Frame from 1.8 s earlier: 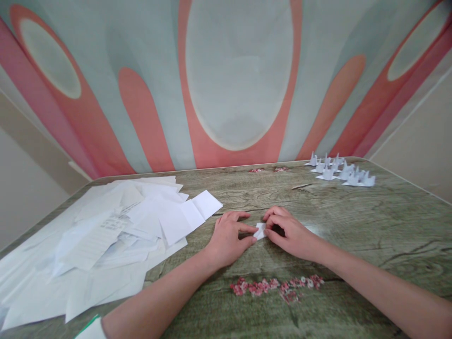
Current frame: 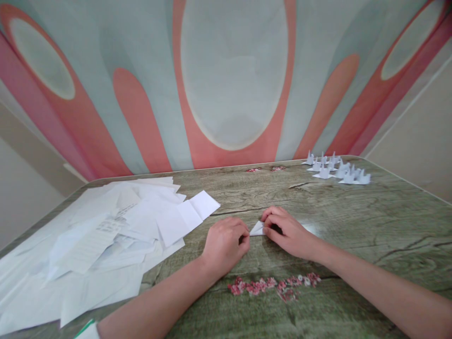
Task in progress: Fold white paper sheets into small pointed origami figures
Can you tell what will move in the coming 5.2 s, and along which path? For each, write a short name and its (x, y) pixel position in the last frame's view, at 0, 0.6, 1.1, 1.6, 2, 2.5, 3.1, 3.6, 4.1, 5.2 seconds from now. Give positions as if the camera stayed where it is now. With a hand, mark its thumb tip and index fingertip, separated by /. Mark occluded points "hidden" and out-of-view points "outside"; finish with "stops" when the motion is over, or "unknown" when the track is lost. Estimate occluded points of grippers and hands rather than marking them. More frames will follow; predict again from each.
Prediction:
left hand: (245, 237)/(249, 240) (249, 237)/(248, 237) (255, 241)/(267, 227) (257, 254)/(266, 236) (257, 254)/(266, 235) (257, 253)/(266, 236) (258, 254)/(266, 237) (259, 254)/(266, 236) (260, 255)/(265, 236) (251, 241)/(252, 244)
right hand: (266, 229)/(269, 234) (266, 229)/(269, 234) (268, 229)/(268, 233) (268, 228)/(271, 233) (268, 228)/(271, 233) (269, 229)/(270, 232) (270, 228)/(267, 223) (279, 236)/(264, 231) (276, 240)/(264, 232) (277, 240)/(263, 231)

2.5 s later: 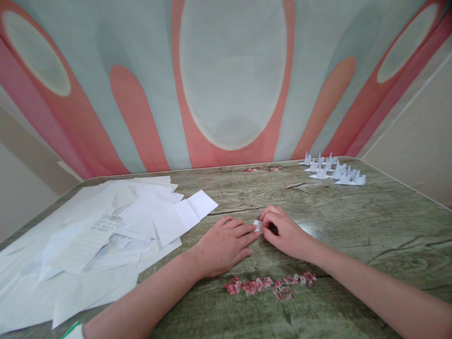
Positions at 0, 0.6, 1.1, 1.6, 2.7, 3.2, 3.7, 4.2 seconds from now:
left hand: (254, 253)/(263, 235) (254, 254)/(263, 236) (256, 254)/(263, 236) (256, 254)/(262, 236) (248, 240)/(249, 244) (255, 250)/(257, 237) stops
right hand: (266, 229)/(267, 232) (268, 228)/(264, 223) (276, 236)/(261, 231) (273, 240)/(261, 232) (274, 240)/(261, 231) (275, 238)/(262, 232) (278, 231)/(263, 224) (273, 229)/(257, 222)

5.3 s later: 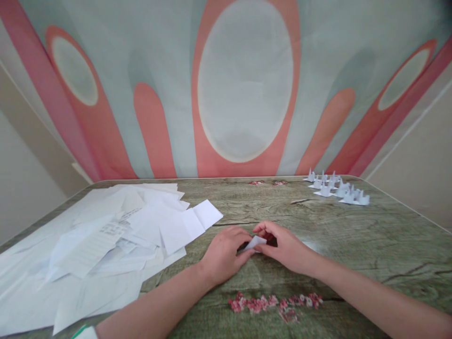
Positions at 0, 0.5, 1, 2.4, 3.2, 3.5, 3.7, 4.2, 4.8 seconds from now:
small folded white origami paper: (255, 243) (253, 231) (253, 235) (253, 240) (253, 239) (251, 238) (250, 240) (250, 243) (254, 236)
left hand: (255, 251)/(256, 247) (249, 235)/(247, 244) (253, 244)/(247, 252) (249, 234)/(247, 237) (247, 237)/(247, 240) (245, 234)/(244, 236) (247, 235)/(247, 237) (250, 242)/(249, 241) (247, 234)/(246, 230)
right hand: (257, 247)/(255, 235) (254, 238)/(255, 243) (255, 240)/(261, 250) (259, 233)/(255, 236) (258, 243)/(253, 237) (258, 237)/(257, 239) (256, 239)/(257, 245) (256, 240)/(257, 246) (260, 230)/(259, 236)

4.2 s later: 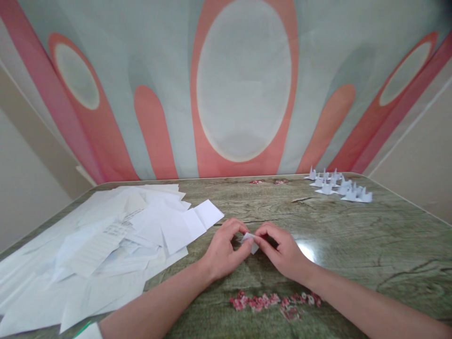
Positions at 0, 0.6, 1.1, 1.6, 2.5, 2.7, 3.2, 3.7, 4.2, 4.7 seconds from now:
small folded white origami paper: (251, 242) (255, 235) (256, 236) (252, 230) (253, 233) (250, 240) stops
left hand: (251, 240)/(249, 240) (248, 233)/(247, 229) (252, 241)/(259, 233) (250, 234)/(256, 227) (250, 238)/(257, 230) (249, 244)/(257, 231) (257, 257)/(251, 225) (254, 250)/(253, 225) (245, 245)/(252, 231) (245, 244)/(250, 231)
right hand: (257, 239)/(258, 244) (260, 229)/(260, 235) (262, 228)/(255, 227) (265, 227)/(254, 221) (262, 233)/(253, 223) (261, 238)/(253, 230) (260, 236)/(252, 232) (256, 239)/(254, 240) stops

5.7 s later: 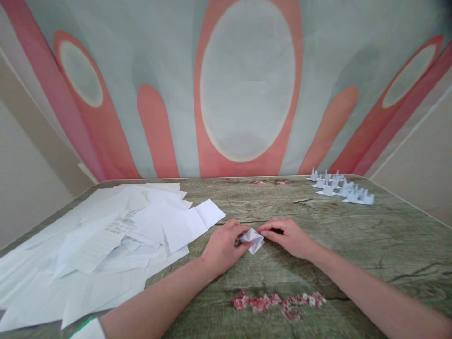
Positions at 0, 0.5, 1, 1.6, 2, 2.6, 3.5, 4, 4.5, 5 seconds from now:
right hand: (263, 234)/(256, 234) (261, 233)/(255, 232) (259, 232)/(253, 234) (261, 236)/(253, 235) (260, 236)/(252, 238) (257, 239)/(253, 236) (261, 235)/(253, 237) (259, 238)/(253, 242) (257, 239)/(254, 243) (254, 238)/(252, 241)

